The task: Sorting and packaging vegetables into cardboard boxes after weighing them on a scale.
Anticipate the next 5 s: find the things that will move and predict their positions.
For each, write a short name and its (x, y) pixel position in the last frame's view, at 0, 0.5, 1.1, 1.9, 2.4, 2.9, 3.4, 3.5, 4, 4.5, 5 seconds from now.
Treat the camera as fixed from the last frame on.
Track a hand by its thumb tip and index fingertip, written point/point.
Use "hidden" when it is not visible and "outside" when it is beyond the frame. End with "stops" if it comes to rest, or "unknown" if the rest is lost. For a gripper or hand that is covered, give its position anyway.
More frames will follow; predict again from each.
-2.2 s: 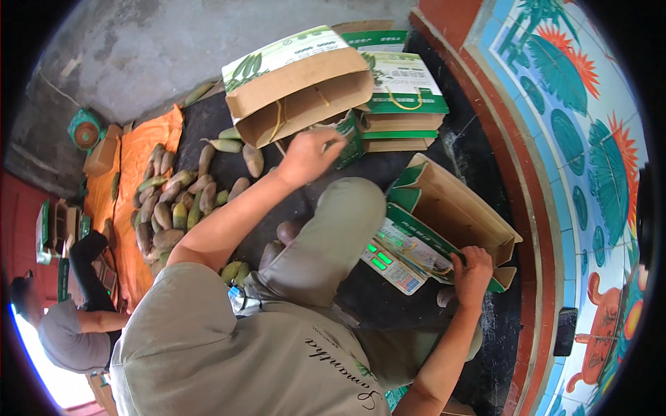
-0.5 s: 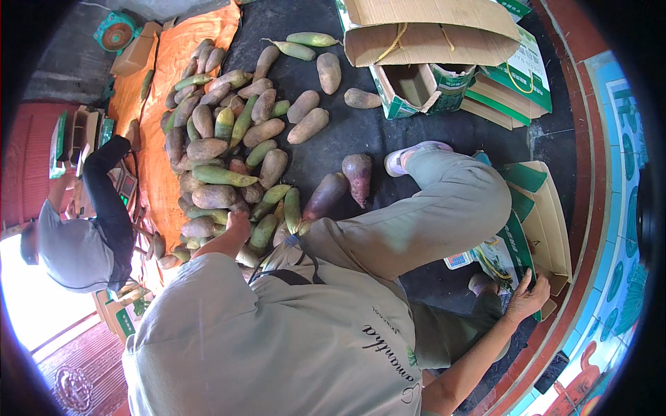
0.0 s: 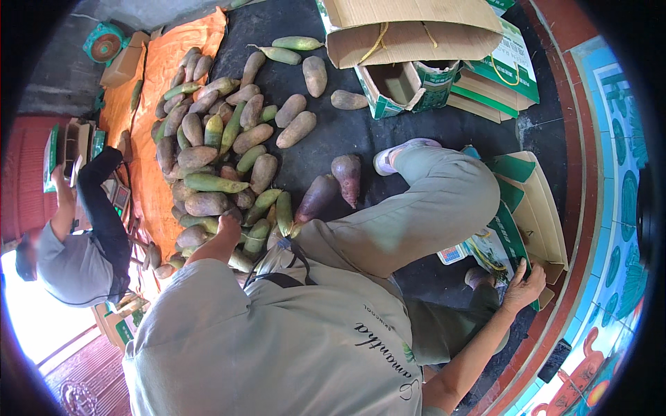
open green and white cardboard box: (517, 224) (517, 224) (522, 231) (521, 240) (524, 228) (527, 230) (517, 219) (514, 216) (516, 216) (518, 216) (527, 224)
long green radish with root tail: hidden (228, 210) (359, 100) (549, 233) (524, 230) hidden hidden hidden hidden hidden hidden
thick muddy brown radish: hidden hidden hidden hidden hidden hidden hidden hidden (220, 197) (242, 196) (388, 104)
left hand: (235, 236)/(236, 231) (248, 195)/(243, 193) (304, 68)/(314, 73) (570, 188)/(568, 204) (543, 225)/(538, 233) (542, 202)/(535, 204) (269, 149)/(268, 145) (253, 163)/(252, 157) (245, 192)/(249, 176) (258, 193)/(254, 169) (377, 122)/(371, 70)
right hand: (526, 259)/(533, 263) (524, 258)/(531, 260) (519, 256)/(527, 260) (512, 256)/(519, 260) (515, 246)/(518, 251) (518, 249)/(522, 252) (522, 250)/(527, 250) (523, 251)/(528, 251) (524, 253)/(530, 253) (523, 252)/(528, 252) (518, 249)/(523, 252)

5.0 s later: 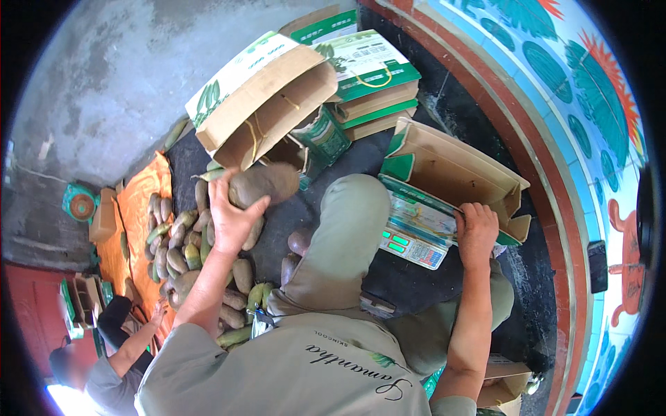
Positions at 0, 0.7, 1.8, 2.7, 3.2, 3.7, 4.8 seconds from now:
thick muddy brown radish: (264, 185) (456, 180) hidden hidden hidden hidden hidden
slender green radish: (199, 287) (199, 287) (199, 287) (199, 287) (220, 286) (228, 270) (228, 270)
pale green radish: hidden hidden hidden (190, 296) (192, 299) (193, 295) (446, 189)
left hand: (265, 202)/(239, 171) (462, 174)/(453, 145) (237, 299)/(231, 289) (240, 298)/(235, 287) (216, 304)/(209, 295) (235, 290)/(217, 286) (423, 168)/(426, 148)
right hand: (461, 213)/(467, 211) (456, 213)/(464, 212) (471, 213)/(476, 211) (475, 215)/(483, 211) (474, 213)/(482, 211) (467, 215)/(474, 211) (457, 217)/(464, 217)

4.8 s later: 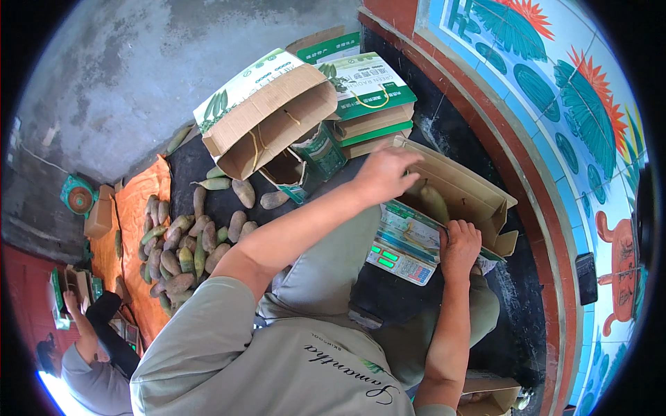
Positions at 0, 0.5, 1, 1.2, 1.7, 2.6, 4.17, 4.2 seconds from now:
short muddy brown radish: hidden hidden (201, 338) (201, 338) (201, 341) (230, 256) hidden hidden
left hand: (413, 183)/(417, 165) (246, 265)/(244, 262) (235, 341)/(232, 324) (230, 335)/(226, 315) (216, 332)/(213, 326) (239, 265)/(224, 247) (233, 343)/(230, 335) (231, 345)/(228, 336)
right hand: (445, 231)/(452, 231) (448, 227)/(455, 227) (454, 229)/(461, 228) (456, 229)/(462, 228) (458, 232)/(464, 228) (451, 236)/(456, 230) stops

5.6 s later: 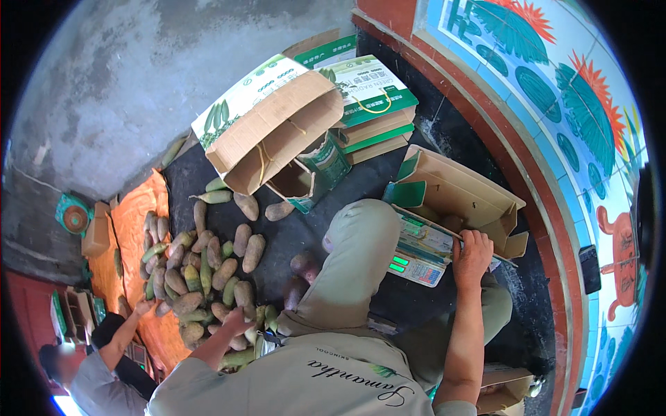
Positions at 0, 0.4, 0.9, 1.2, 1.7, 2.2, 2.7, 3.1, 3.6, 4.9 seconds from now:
muddy green-brown radish: (225, 315) (286, 200) (446, 184) (445, 214) stops
plump muddy green radish: hidden hidden hidden hidden hidden hidden hidden hidden (224, 335) (253, 234)
left hand: (256, 325)/(244, 308) (295, 223)/(277, 197) (457, 198)/(458, 163) (371, 193)/(377, 177) (253, 325)/(249, 321) (246, 346)/(241, 333) (238, 346)/(238, 328) (233, 339)/(234, 327) (237, 345)/(241, 336) (259, 252)/(237, 224)
right hand: (458, 242)/(465, 235) (455, 240)/(462, 238) (454, 239)/(461, 237) (454, 238)/(461, 236) (456, 241)/(464, 237) (461, 242)/(467, 235) (463, 243)/(468, 234) (462, 244)/(468, 236) (462, 244)/(469, 237) (454, 246)/(455, 246)

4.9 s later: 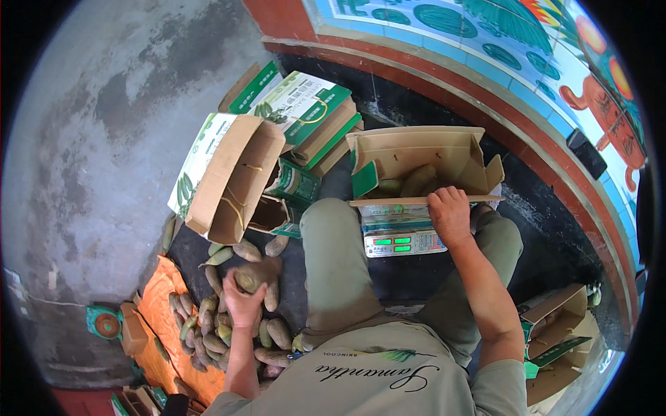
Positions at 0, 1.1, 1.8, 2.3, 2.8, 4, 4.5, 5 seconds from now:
plump muddy green radish: (255, 275) (418, 179) stops
left hand: (266, 288)/(238, 271) (362, 174)/(356, 155) (348, 180)/(343, 167) (351, 174)/(348, 165) (358, 177)/(355, 168) (346, 176)/(343, 164) (359, 184)/(355, 172) (368, 194)/(364, 175)
right hand: (435, 205)/(435, 204) (436, 199)/(435, 192) (446, 348)/(446, 347) (423, 358)/(427, 355) (426, 343)/(433, 336) (426, 342)/(449, 340) (441, 296)/(460, 290) (473, 361)/(486, 349)

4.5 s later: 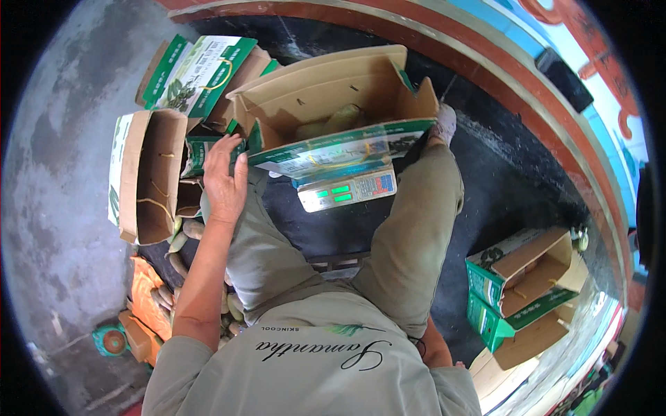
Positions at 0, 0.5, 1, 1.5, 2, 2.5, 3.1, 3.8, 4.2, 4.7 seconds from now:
open green and white cardboard box: (333, 116) (327, 115) (327, 116) (311, 116) (306, 118) (310, 117) (315, 119) (309, 124) (313, 125) (323, 120)
large round reddish-brown radish: hidden hidden (496, 231) (358, 96) (323, 139) stops
left hand: (245, 154)/(239, 141) (259, 162)/(248, 142) (291, 175)/(289, 161) (293, 181)/(294, 165) (293, 169)/(296, 158) (293, 159)/(292, 148) (232, 162)/(228, 151) (223, 255)/(220, 252) (247, 273)/(241, 271) (258, 265)/(244, 264)
right hand: (400, 241)/(423, 232) (446, 311)/(461, 295) (494, 234)/(520, 225) (364, 128)/(351, 53) (348, 126)/(349, 113) (368, 138)/(371, 134) (361, 122)/(366, 123) (355, 134)/(359, 135) (361, 134)/(368, 135) (378, 121)/(373, 114)

